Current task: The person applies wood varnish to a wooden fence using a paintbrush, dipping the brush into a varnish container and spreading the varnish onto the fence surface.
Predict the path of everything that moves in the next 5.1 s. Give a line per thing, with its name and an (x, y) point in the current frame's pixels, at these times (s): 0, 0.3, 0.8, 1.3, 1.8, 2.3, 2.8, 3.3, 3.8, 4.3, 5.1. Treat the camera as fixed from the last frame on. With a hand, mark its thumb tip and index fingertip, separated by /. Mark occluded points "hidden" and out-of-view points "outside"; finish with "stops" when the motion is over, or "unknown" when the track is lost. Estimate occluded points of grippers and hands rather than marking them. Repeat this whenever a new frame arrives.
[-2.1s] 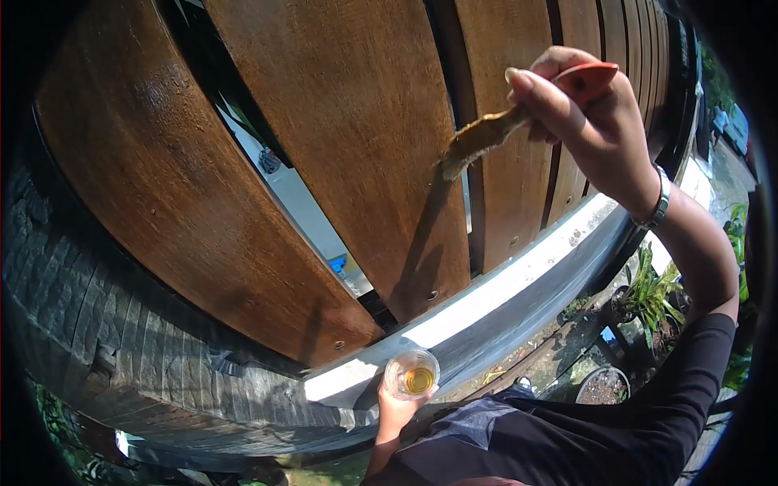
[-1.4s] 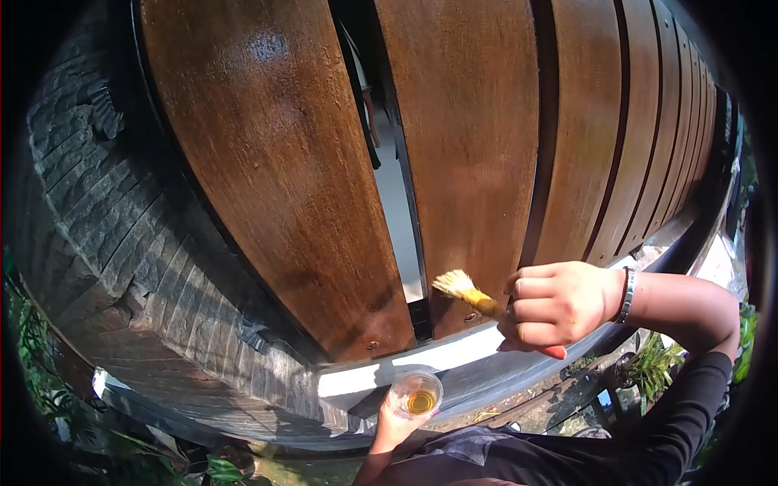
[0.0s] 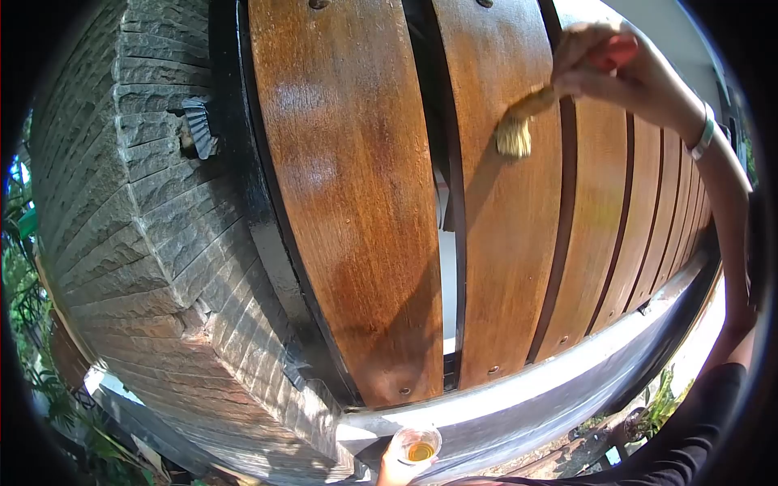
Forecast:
paintbrush with red-tipped handle: (553, 94) (565, 175) (559, 296) (550, 344) (541, 378) (550, 377) (528, 408) (513, 422) (540, 396) (568, 389) (581, 389)
clear plastic cup of varnish: (416, 446) (418, 446) (424, 444) (428, 445) (433, 443) (468, 430) (485, 434) (488, 437) (500, 419) (522, 404) (535, 402)
left hand: (429, 453)/(407, 425) (434, 455)/(416, 431) (445, 458)/(423, 430) (450, 459)/(426, 430) (451, 456)/(433, 430) (486, 443)/(468, 416) (493, 438)/(468, 421) (493, 444)/(472, 424) (513, 429)/(493, 405) (528, 421)/(519, 387) (546, 421)/(536, 387)
right hand: (571, 86)/(570, 77) outside (576, 313)/(572, 300) (601, 1)/outside (556, 394)/(551, 386) (557, 388)/(558, 379) (539, 408)/(539, 400) (517, 422)/(518, 414) (548, 388)/(543, 393) (575, 396)/(574, 394) (592, 389)/(588, 389)

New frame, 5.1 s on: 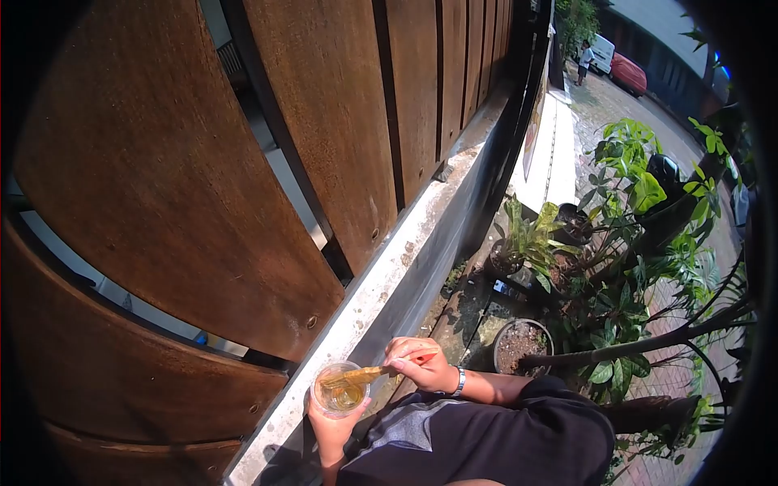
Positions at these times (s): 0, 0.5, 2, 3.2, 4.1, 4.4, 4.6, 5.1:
paintbrush with red-tipped handle: (377, 371) (381, 363) (383, 357) (355, 282) (243, 221) (340, 336) (358, 353) (319, 169)
clear plastic cup of varnish: (339, 389) (342, 386) (348, 384) (321, 388) (339, 392) (340, 401) (334, 404) (332, 405)
left hand: (368, 400)/(330, 371) (371, 396)/(333, 370) (378, 394)/(339, 366) (352, 394)/(309, 374) (368, 404)/(320, 378) (370, 411)/(325, 384) (365, 412)/(322, 387) (365, 415)/(323, 391)
right hand: (393, 361)/(388, 363) (400, 347)/(393, 351) (401, 337)/(394, 344) (399, 274)/(382, 268) (312, 286)/(282, 263) (374, 349)/(362, 348) (383, 361)/(364, 359) (376, 197)/(329, 170)

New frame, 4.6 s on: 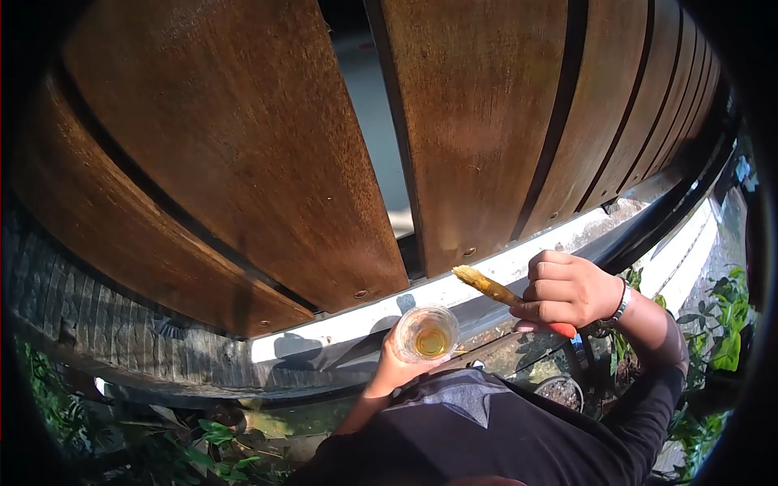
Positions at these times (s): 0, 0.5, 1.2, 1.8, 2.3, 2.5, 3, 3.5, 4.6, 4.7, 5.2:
paintbrush with red-tipped handle: (511, 299) (610, 136) (509, 281) hidden outside (526, 259) hidden (544, 42) (638, 26) (582, 202) (599, 193)
clear plastic cup of varnish: (427, 335) (423, 335) (405, 342) (406, 335) (410, 330) (410, 333) (407, 338) (404, 347) (424, 351) (428, 349) (441, 343)
left hand: (447, 359)/(427, 314) (442, 362)/(424, 318) (428, 365)/(406, 324) (424, 359)/(403, 313) (422, 348)/(408, 304) (427, 356)/(412, 311) (423, 364)/(407, 322) (419, 371)/(405, 328) (442, 373)/(428, 330) (444, 372)/(430, 330) (460, 370)/(445, 324)
right hand: (521, 320)/(516, 306) (628, 183)/(628, 144) (533, 307)/(525, 293) unknown

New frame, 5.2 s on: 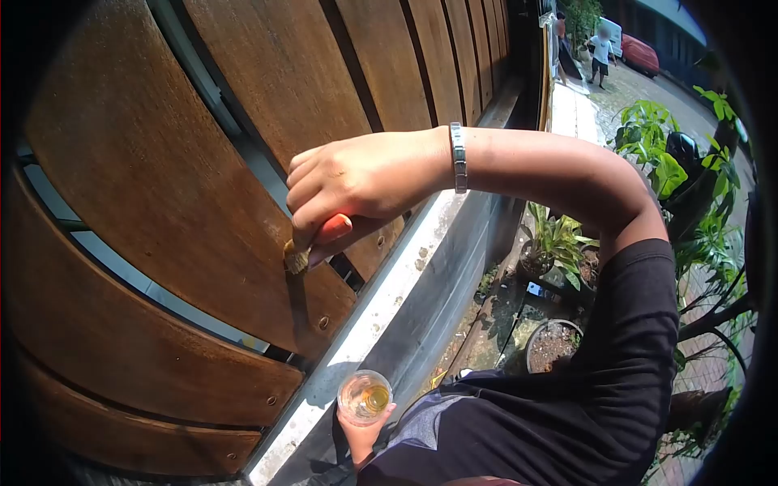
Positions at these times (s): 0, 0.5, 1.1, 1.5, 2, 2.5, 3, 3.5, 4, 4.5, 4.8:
paintbrush with red-tipped handle: (310, 243) hidden (382, 356) (358, 414) (306, 461) (300, 482) (310, 464) (342, 445) (347, 440) (386, 383) (393, 339)
clear plastic cup of varnish: (365, 396) (351, 403) (338, 431) (322, 451) (299, 469) (299, 475) (304, 463) (327, 439) (327, 436) (340, 405) (341, 387)
left hand: (397, 407)/(357, 380) (379, 414)/(342, 386) (366, 445)/(335, 413) (349, 460)/(313, 435) (319, 468)/(280, 460) (310, 478)/(274, 469) (327, 462)/(290, 451) (344, 451)/(311, 430) (348, 445)/(312, 421) (369, 414)/(327, 385) (371, 394)/(330, 366)

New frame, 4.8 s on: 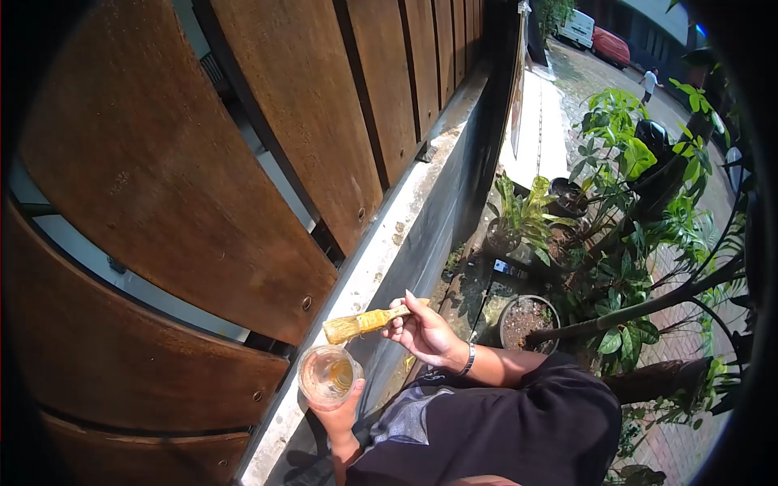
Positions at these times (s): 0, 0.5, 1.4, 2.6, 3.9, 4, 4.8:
paintbrush with red-tipped handle: (382, 317) (403, 201) (396, 249) (432, 76) (416, 207) (408, 170) (390, 238)
clear plastic cup of varnish: (329, 375) (331, 387) (334, 386) (373, 350) (379, 335) (381, 334) (385, 349)
left hand: (363, 380)/(314, 352) (363, 387)/(321, 370) (364, 388)/(324, 370) (406, 351)/(363, 339) (412, 340)/(368, 322) (414, 338)/(370, 321) (414, 346)/(374, 337)
right hand: (411, 293)/(392, 304) (442, 192)/(426, 188) (418, 262)/(401, 251) (439, 102)/(434, 78) (435, 215)/(426, 209) (421, 183)/(410, 171) (411, 241)/(398, 238)

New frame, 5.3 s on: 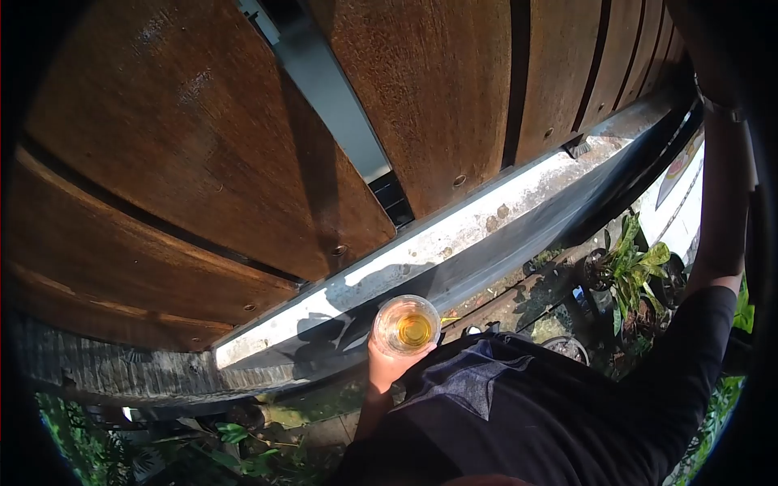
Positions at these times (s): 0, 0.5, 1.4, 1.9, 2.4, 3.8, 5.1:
paintbrush with red-tipped handle: (481, 255) (488, 274) hidden (476, 110) hidden (547, 143) hidden
clear plastic cup of varnish: (406, 327) (406, 334) (416, 329) hidden hidden (394, 319) (417, 314)

